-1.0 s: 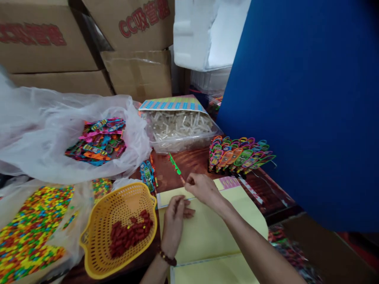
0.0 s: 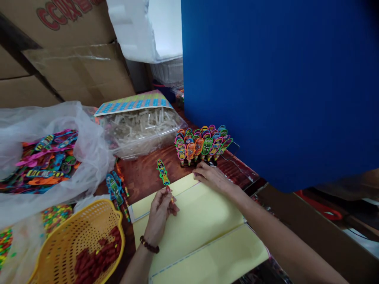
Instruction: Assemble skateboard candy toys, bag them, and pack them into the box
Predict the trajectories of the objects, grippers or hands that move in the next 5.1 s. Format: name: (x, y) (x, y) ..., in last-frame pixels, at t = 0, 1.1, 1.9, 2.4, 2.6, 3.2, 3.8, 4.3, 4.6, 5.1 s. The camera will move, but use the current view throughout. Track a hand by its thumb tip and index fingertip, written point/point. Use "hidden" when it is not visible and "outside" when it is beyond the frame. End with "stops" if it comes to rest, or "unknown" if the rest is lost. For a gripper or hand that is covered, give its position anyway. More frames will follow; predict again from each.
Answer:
green skateboard candy toy: (163, 175) (188, 213) (182, 220) (180, 216) (180, 212) (167, 189) (159, 179) (160, 180) (162, 178) (166, 175)
pink label sticker: hidden (183, 212) (181, 219) (180, 218) (180, 217) (165, 204) (158, 199) (159, 200) (162, 198) (164, 194)
left hand: (173, 192)/(171, 192) (174, 214)/(179, 220) (174, 214)/(171, 229) (171, 219)/(176, 220) (169, 218)/(167, 213) (158, 212)/(161, 197) (154, 212)/(154, 197) (158, 210)/(161, 199) (159, 208)/(158, 186) (164, 203)/(160, 185)
right hand: (195, 176)/(193, 175) (177, 202)/(180, 205) (176, 208)/(178, 213) (175, 212)/(173, 212) (174, 209)/(172, 210) (169, 176)/(167, 177) (161, 196)/(163, 201) (159, 201)/(165, 197) (162, 199)/(163, 196) (166, 199)/(163, 194)

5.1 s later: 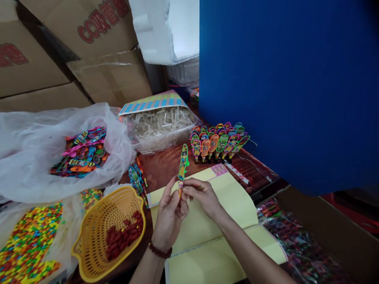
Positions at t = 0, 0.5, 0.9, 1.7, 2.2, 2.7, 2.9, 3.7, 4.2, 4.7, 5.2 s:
green skateboard candy toy: (184, 166) (200, 168) (241, 152) (222, 145) (217, 147) (213, 148) stops
blue skateboard candy toy with green print: (137, 180) (137, 180) (137, 180) (137, 180) (137, 180) (137, 180) (137, 180) (145, 165) (176, 175) (181, 167) (180, 168)
pink label sticker: (181, 185) (190, 185) (226, 160) hidden hidden hidden hidden hidden hidden hidden hidden
left hand: (180, 192)/(176, 176) (187, 193)/(181, 177) (193, 197)/(190, 188) (191, 202)/(192, 196) (189, 203)/(191, 197) (188, 207)/(192, 201) (184, 211)/(190, 206) (182, 208)/(187, 205) (179, 196)/(183, 194) (186, 182)/(187, 184) (186, 183)/(186, 184)
right hand: (182, 188)/(180, 185) (186, 193)/(189, 193) (221, 164)/(221, 166) (211, 159)/(211, 161) (211, 160)/(211, 161) (214, 163)/(214, 164) (171, 182)/(171, 184) (148, 168)/(152, 175) (200, 174)/(199, 174) (212, 174)/(209, 169) (218, 173)/(214, 173)

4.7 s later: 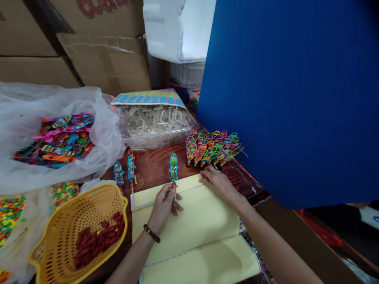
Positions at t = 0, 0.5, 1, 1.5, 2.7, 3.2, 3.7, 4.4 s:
blue skateboard candy toy with green print: (174, 170) (172, 170) (172, 167) (171, 167) (196, 214) (193, 208) (185, 195) (176, 172)
pink label sticker: hidden hidden (198, 185) (173, 188) (179, 217) (178, 216) (172, 203) (166, 192)
left hand: (178, 186)/(177, 187) (178, 187)/(176, 187) (178, 191)/(178, 186) (174, 195)/(177, 189) (175, 210)/(169, 223) (171, 212)/(169, 201) (168, 208)/(174, 199) (163, 199)/(165, 190)
right hand: (202, 179)/(200, 174) (209, 180)/(205, 179) (201, 182)/(205, 183) (179, 186)/(185, 188) (179, 209)/(178, 211) (177, 209)/(176, 210) (179, 179)/(174, 178) (169, 191)/(170, 196)

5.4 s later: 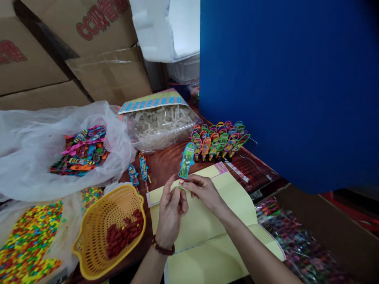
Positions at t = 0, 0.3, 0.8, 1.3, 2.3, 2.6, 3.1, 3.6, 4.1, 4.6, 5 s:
blue skateboard candy toy with green print: (187, 163) (198, 168) (241, 145) (229, 145) (223, 146) stops
blue skateboard candy toy with yellow print: (144, 170) (144, 170) (144, 170) (144, 170) (144, 170) (143, 168) (180, 177) (187, 163) stops
pink label sticker: (181, 183) (189, 185) hidden hidden hidden hidden hidden hidden hidden hidden hidden
left hand: (180, 188)/(177, 176) (187, 191)/(183, 178) (201, 205)/(201, 198) (198, 204)/(198, 198) (187, 206)/(194, 206) (181, 208)/(186, 204) (182, 197)/(184, 195) (193, 180)/(194, 180) stops
right hand: (182, 186)/(181, 184) (185, 190)/(189, 194) (227, 158)/(225, 159) (221, 157)/(220, 159) (155, 176)/(156, 178) (145, 169)/(149, 173) (190, 179)/(191, 183) (213, 177)/(211, 167) (214, 178)/(210, 170) stops

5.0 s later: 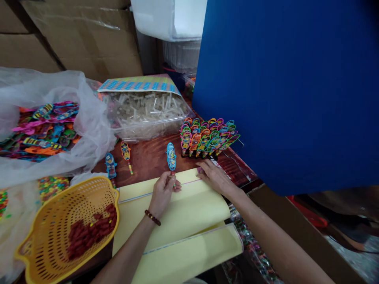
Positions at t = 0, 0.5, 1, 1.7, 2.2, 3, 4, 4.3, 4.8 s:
blue skateboard candy toy with yellow print: (171, 159) (170, 158) (173, 160) (177, 192) (177, 194) (167, 173) (170, 167) (171, 163) (192, 163)
pink label sticker: hidden hidden (196, 181) (166, 197) (167, 200) (153, 188) (158, 186) (163, 187) (178, 182)
left hand: (177, 176)/(176, 176) (176, 175)/(174, 175) (168, 179)/(169, 179) (162, 189)/(159, 202) (159, 193)/(159, 186) (147, 189)/(153, 182) (154, 189)/(160, 176) (161, 190)/(166, 190) (172, 192)/(168, 177)
right hand: (200, 173)/(197, 167) (204, 175)/(198, 174) (201, 173)/(203, 175) (163, 188)/(164, 190) (164, 192)/(163, 192) (172, 158)/(170, 160) (159, 189)/(164, 185) (161, 188)/(163, 187) (173, 189)/(175, 188)

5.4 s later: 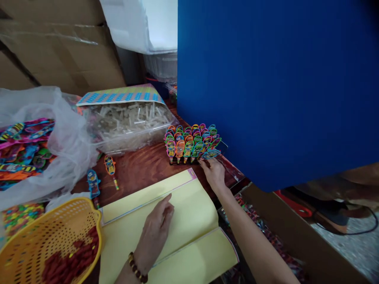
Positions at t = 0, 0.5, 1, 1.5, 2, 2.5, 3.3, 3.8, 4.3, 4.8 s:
orange skateboard candy toy: (110, 167) (110, 167) (110, 167) (110, 167) (110, 167) (110, 167) (128, 164) (137, 165) (148, 165) (148, 162)
pink label sticker: (192, 174) (192, 174) (192, 174) (192, 174) (192, 174) (192, 174) (192, 174) (194, 175) (196, 176) (199, 178)
left hand: (173, 210)/(173, 196) (171, 211)/(173, 201) (170, 210)/(174, 202) (168, 208)/(173, 201) (177, 162)/(179, 143) (137, 188)/(130, 175) (133, 183)/(128, 173) unknown

